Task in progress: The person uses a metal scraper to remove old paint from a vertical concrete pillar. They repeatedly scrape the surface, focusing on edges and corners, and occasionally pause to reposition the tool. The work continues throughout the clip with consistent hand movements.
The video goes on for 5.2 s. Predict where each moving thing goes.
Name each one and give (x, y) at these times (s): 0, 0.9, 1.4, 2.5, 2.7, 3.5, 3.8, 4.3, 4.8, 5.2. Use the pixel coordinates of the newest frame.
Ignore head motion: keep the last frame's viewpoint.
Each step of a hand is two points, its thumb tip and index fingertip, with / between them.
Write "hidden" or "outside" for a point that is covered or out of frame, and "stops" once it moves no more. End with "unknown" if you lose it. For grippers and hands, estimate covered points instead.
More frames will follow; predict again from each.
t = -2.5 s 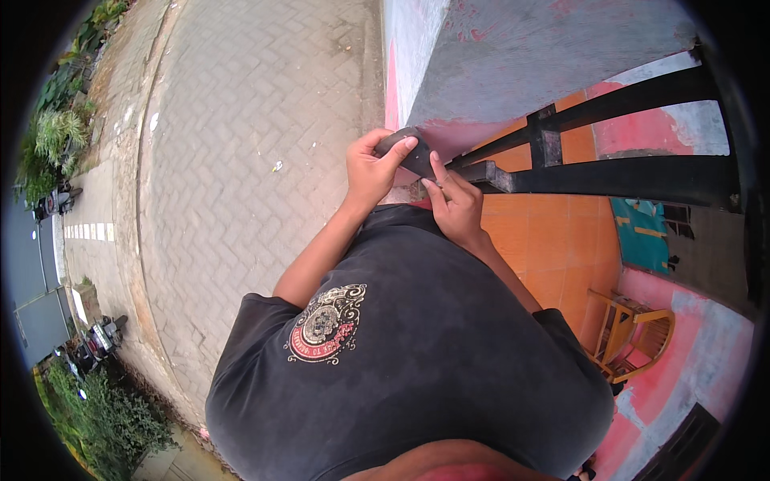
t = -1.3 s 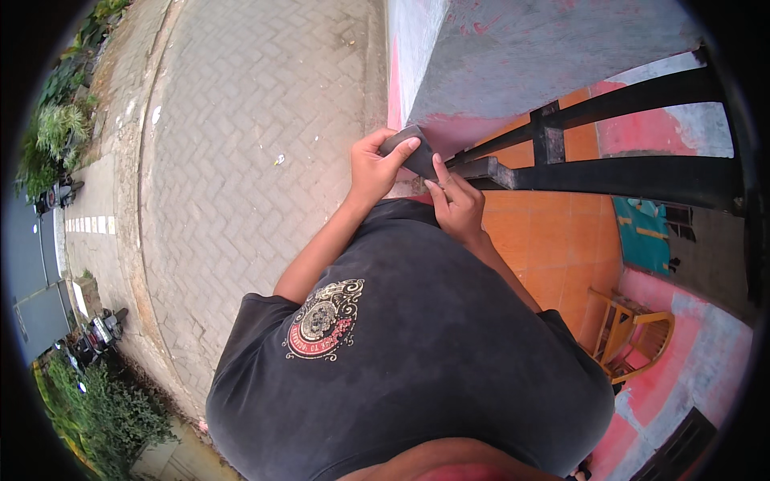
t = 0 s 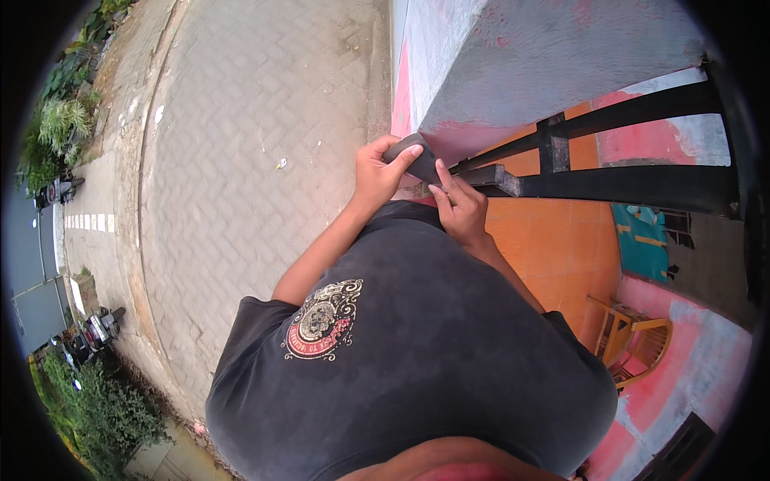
metal paint scraper: (421, 162) (426, 162) (426, 162) (428, 165) (427, 163) (435, 152) (397, 147) (448, 156) (442, 141) (361, 157)
left hand: (417, 148)/(414, 149) (421, 147)/(417, 148) (419, 147)/(416, 147) (422, 148)/(418, 149) (421, 148)/(416, 150) (302, 150)/(314, 140) (303, 155)/(313, 143) (301, 152)/(306, 141) (306, 151)/(309, 141) (283, 176)/(284, 166)
right hand: (435, 185)/(436, 156) (438, 185)/(441, 157) (439, 187)/(440, 157) (438, 186)/(442, 157) (438, 191)/(442, 162) (433, 181)/(451, 153) (413, 177)/(420, 146) (443, 189)/(464, 163) (434, 164)/(460, 140) (376, 184)/(378, 146)

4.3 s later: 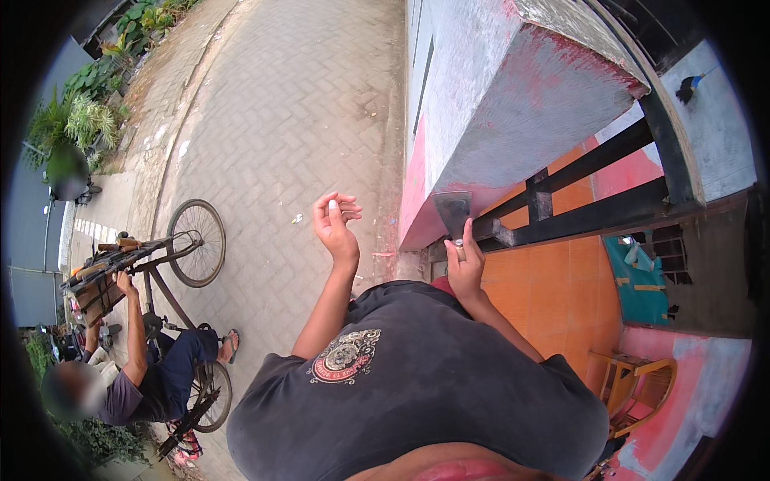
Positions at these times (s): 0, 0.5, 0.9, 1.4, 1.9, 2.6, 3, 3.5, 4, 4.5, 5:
metal paint scraper: (454, 215) (449, 202) (379, 214) (316, 234) (321, 215) (427, 226) (429, 217) (418, 206) (428, 204) (429, 201) (423, 203)
left hand: (331, 202)/(335, 194) (335, 202)/(338, 194) (311, 222)/(313, 214) (302, 269)/(312, 273) (337, 260)/(344, 242) (395, 277)/(418, 246) (395, 270)/(414, 263) (385, 259)/(405, 248) (387, 251)/(406, 252) (385, 255)/(405, 257) (380, 252)/(402, 252)
right hand: (448, 244)/(467, 220) (441, 222)/(463, 201) (391, 238)/(395, 205) (317, 260)/(323, 227) (327, 244)/(330, 210) (414, 224)/(442, 206) (421, 224)/(440, 200) (419, 212)/(438, 194) (424, 210)/(447, 191) (428, 212)/(449, 191) (426, 206)/(448, 190)

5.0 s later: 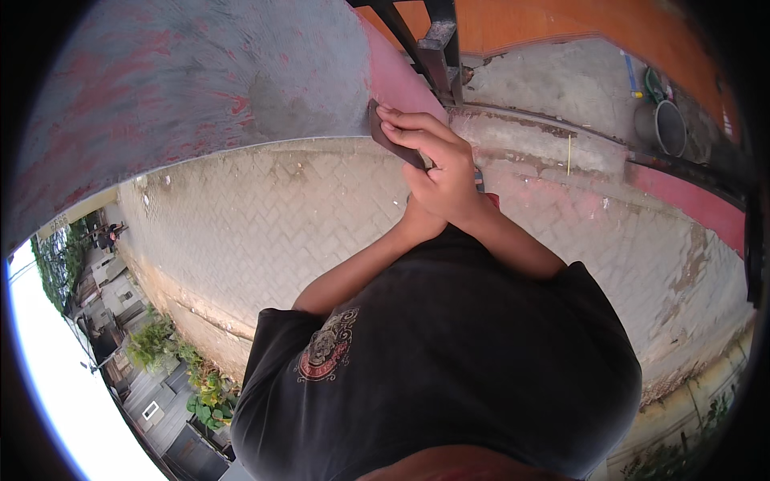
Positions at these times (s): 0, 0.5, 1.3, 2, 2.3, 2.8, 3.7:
metal paint scraper: (398, 144) (398, 141) (396, 130) (394, 121) (392, 109) (392, 108) (400, 107)
left hand: (458, 191)/(460, 164) (466, 191)/(468, 171) (465, 188)/(471, 171) (472, 185)/(474, 168) (467, 180)/(468, 161) (467, 177)/(465, 157) (475, 169)/(474, 149)
right hand: (404, 147)/(380, 124) (416, 148)/(386, 121) (414, 140)/(384, 112) (415, 141)/(386, 115) (413, 130)/(383, 103) (412, 130)/(386, 100) (412, 120)/(384, 93)

